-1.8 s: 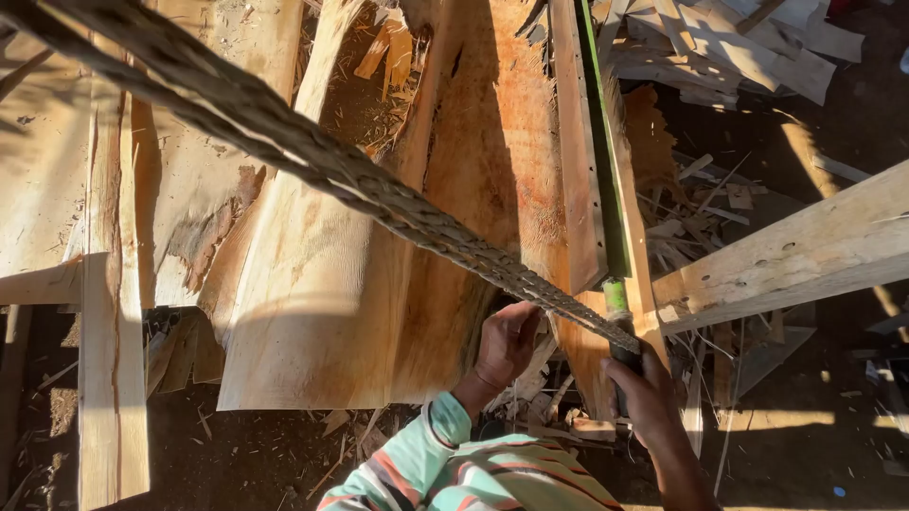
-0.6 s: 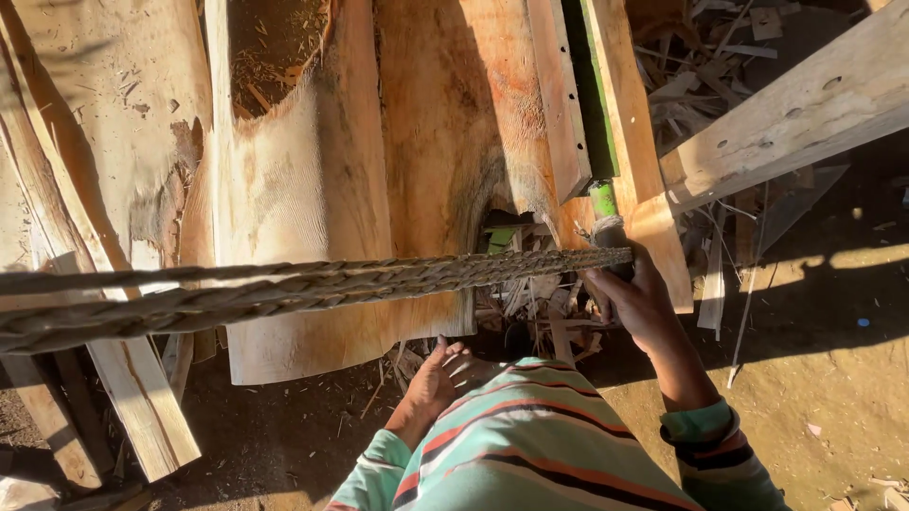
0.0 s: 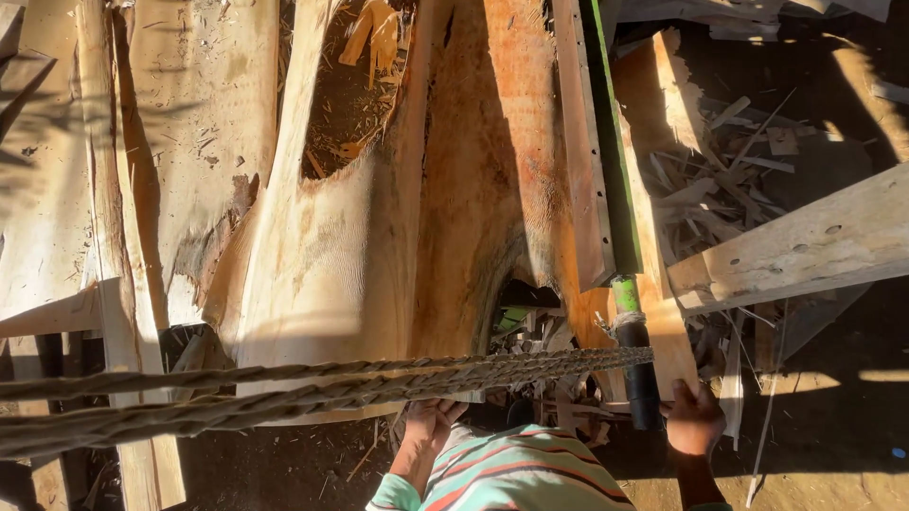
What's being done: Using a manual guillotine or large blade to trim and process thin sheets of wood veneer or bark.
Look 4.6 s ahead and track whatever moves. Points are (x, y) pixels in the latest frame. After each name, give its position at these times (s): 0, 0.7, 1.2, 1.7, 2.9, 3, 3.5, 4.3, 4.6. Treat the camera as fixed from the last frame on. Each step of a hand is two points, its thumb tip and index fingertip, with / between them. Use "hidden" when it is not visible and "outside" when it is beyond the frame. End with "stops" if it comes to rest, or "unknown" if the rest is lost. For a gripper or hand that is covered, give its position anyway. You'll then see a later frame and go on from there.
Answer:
green guillotine blade arm with black handle: (599, 149) (599, 149) (598, 145) (584, 145) (606, 111) (609, 107) (591, 111) (598, 135) (598, 135)
large veneer sheet with oval hole: (405, 192) (432, 126) (430, 117) (426, 120) (432, 116) (429, 111) (414, 116) (339, 154) (303, 159)
left hand: (439, 386)/(445, 379) (460, 282)/(458, 284) (493, 295)/(497, 299) (683, 366)/(631, 347) (501, 273)/(512, 284) (455, 289)/(452, 290) (428, 291)/(422, 272) (295, 285)/(282, 279) (182, 289)/(164, 280)
right hand: (678, 382)/(674, 386) (654, 288)/(663, 287) (634, 325)/(607, 320) (591, 353)/(602, 332) (618, 347)/(623, 338) (614, 344)/(617, 334) (609, 344)/(609, 342) (496, 324)/(492, 322) (452, 335)/(450, 329)

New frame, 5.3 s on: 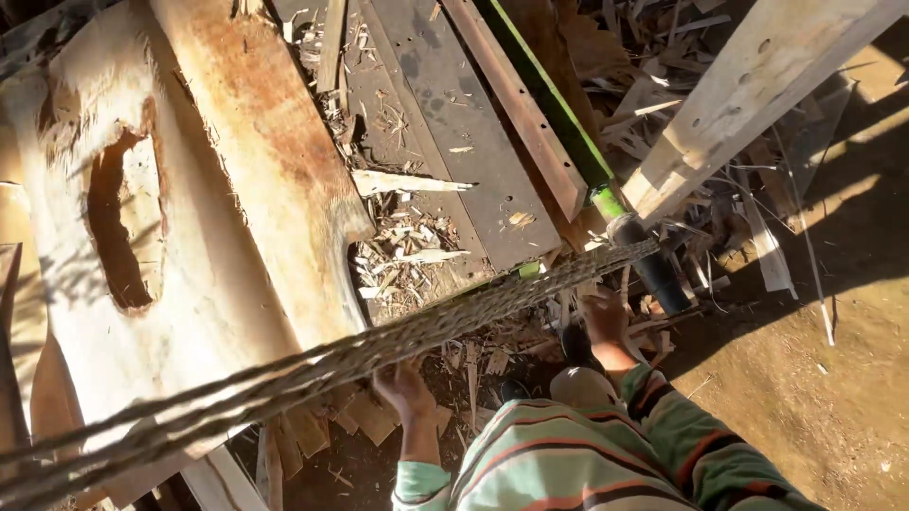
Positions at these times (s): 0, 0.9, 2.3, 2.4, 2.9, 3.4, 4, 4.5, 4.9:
green guillotine blade arm with black handle: (537, 99) (537, 99) (537, 99) (537, 99) (537, 99) (543, 92) (551, 104) stops
large veneer sheet with oval hole: (192, 206) (197, 234) stops
narrow veneer strip with jagged end: (561, 78) (572, 64) (437, 39) (407, 92) (394, 131) (407, 136) (440, 144) (440, 148) (450, 141)
left hand: (402, 347)/(396, 333) (467, 302)/(462, 295) (451, 172)/(397, 189) (440, 218)/(413, 225) (437, 232)/(443, 236) (435, 221)/(440, 224) (478, 269)/(480, 272) (483, 268)/(478, 277) (491, 261)/(489, 257)
right hand: (582, 298)/(592, 288) (597, 214)/(604, 219) (602, 179)/(609, 181) (583, 226)/(580, 220) (617, 215)/(617, 204) (616, 240)/(634, 206) (629, 229)/(636, 193) stops

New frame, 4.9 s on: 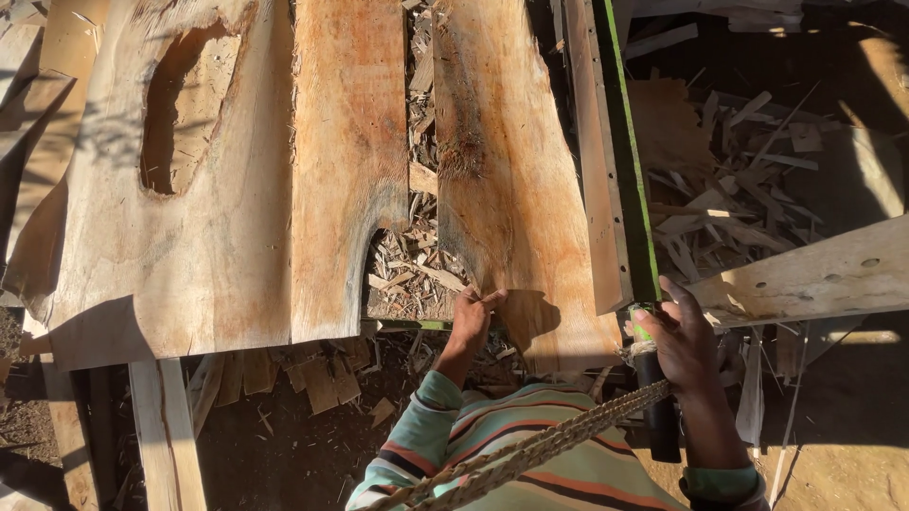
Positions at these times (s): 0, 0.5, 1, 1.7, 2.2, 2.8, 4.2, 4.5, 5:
green guillotine blade arm with black handle: (616, 163) (622, 169) (622, 162) (609, 154) (605, 161) (580, 170) (644, 168) (692, 180) (675, 170)
narrow veneer strip with jagged end: (511, 177) (513, 173) (530, 175) (527, 167) (537, 181) (521, 175) (533, 134) (583, 122) (554, 133)
left hand: (502, 291)/(501, 285) (499, 293)/(492, 286) (530, 305)/(528, 296) (524, 303)/(528, 307) (532, 331)/(534, 335) (536, 318)/(536, 316) (543, 274)/(539, 274) (581, 301)/(574, 303) (720, 392)/(714, 373)
right hand: (641, 314)/(661, 280) (646, 312)/(663, 280) (648, 326)/(650, 306) (662, 377)/(667, 343) (641, 402)/(681, 343) (620, 395)/(655, 342) (633, 401)/(661, 348) (629, 406)/(662, 357) (615, 400)/(628, 387)

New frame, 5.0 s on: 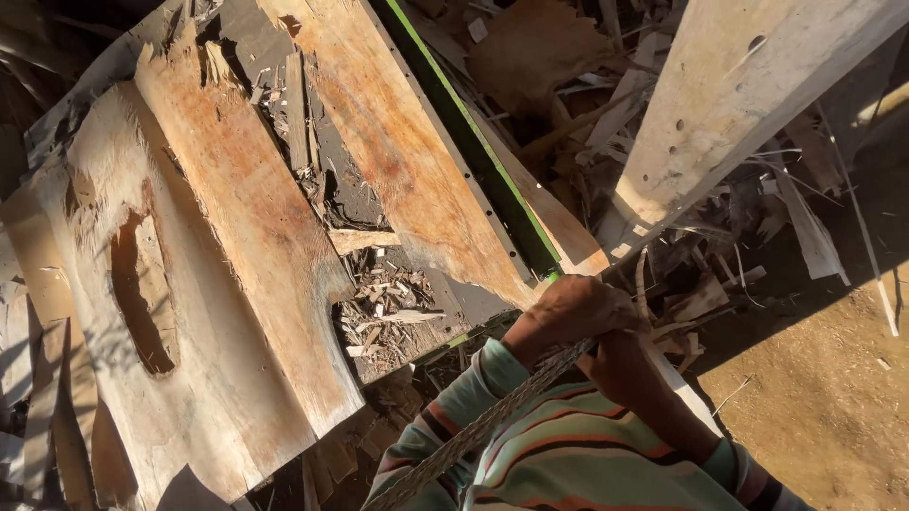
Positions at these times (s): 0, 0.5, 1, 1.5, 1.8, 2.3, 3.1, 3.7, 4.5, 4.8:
green guillotine blade arm with black handle: (469, 149) (484, 113) (475, 147) (462, 120) (449, 130) (459, 123) (464, 136) (456, 132) (469, 147) (472, 149)
narrow veneer strip with jagged end: (391, 142) (391, 142) (391, 142) (410, 148) (401, 154) (399, 147) (385, 211) (394, 222) (323, 304) (325, 301)
left hand: (639, 315)/(637, 296) (700, 306)/(647, 303) (633, 309)/(593, 320) (512, 307)/(507, 321) (513, 298)/(523, 309) (465, 254)/(466, 258) (462, 380)/(427, 365) (453, 369)/(465, 366) (366, 383)/(390, 361) (347, 351)/(361, 342)
right hand: (584, 355)/(594, 336) (625, 291)/(629, 289) (594, 348)/(601, 335) (585, 339)/(594, 304) (567, 352)/(571, 323) (583, 347)/(587, 315) (588, 349)/(588, 328) (586, 347)/(588, 330) (594, 345)/(592, 326) (591, 351)/(594, 315)

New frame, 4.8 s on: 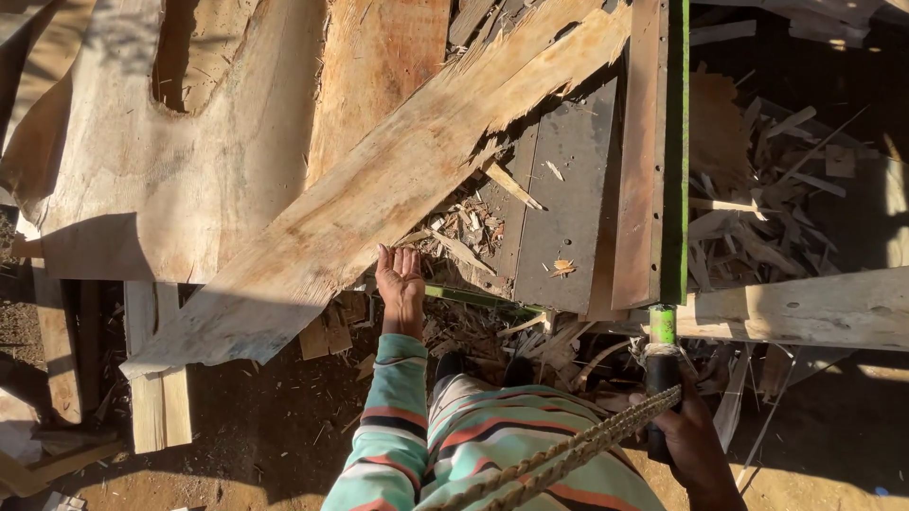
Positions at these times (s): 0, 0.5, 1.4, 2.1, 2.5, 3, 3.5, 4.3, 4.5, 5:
green guillotine blade arm with black handle: (659, 156) (664, 158) (672, 192) (668, 179) (665, 177) (663, 185) (670, 193) (668, 201) (659, 203) (652, 198)
narrow veneer strip with jagged end: (376, 185) (381, 181) (392, 171) (417, 163) (403, 152) (487, 187) (510, 172) (491, 178) (493, 182) (485, 177)
left hand: (376, 246)/(386, 245) (364, 222)/(375, 228) (324, 190)/(333, 196) (407, 194)/(404, 195) (407, 189)/(414, 194) (472, 220)/(479, 227) (501, 213)/(494, 214) (466, 214)/(458, 218) (467, 215)/(460, 221) (463, 230)/(437, 230)
right hand: (638, 399)/(648, 369) (642, 399)/(651, 376) (629, 394)/(654, 362) (634, 390)/(651, 366) (635, 388)/(650, 369) (628, 387)/(645, 363) (627, 379)/(650, 360) (633, 386)/(655, 369) (627, 387)/(651, 372) (625, 384)/(649, 365)

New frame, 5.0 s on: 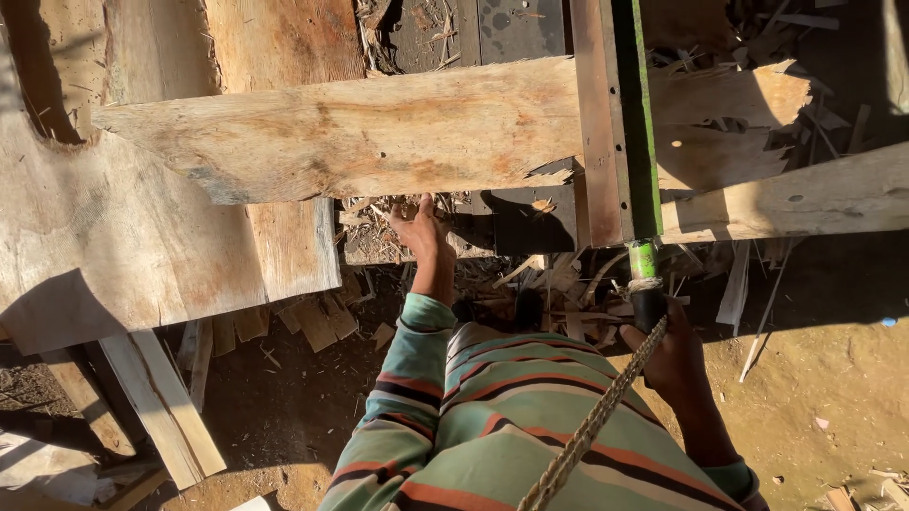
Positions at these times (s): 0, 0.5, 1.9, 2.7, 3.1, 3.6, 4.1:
green guillotine blade arm with black handle: (622, 121) (653, 117) (626, 101) (643, 89) (643, 89) (655, 83) (630, 106)
narrow veneer strip with jagged end: (433, 128) (438, 123) (374, 135) (494, 95) (506, 108) (532, 62) (527, 75)
left hand: (425, 194)/(398, 199) (808, 324)/(850, 297) (420, 176)/(416, 185) (527, 107)/(499, 124) (478, 239)/(447, 209) (488, 179)/(474, 139) (484, 163)/(474, 123)
right hand: (625, 328)/(649, 301) (667, 341)/(677, 335) (697, 341)/(667, 294) (527, 310)/(532, 281) (521, 306)/(507, 305) (662, 343)/(669, 292) (625, 321)/(642, 291)

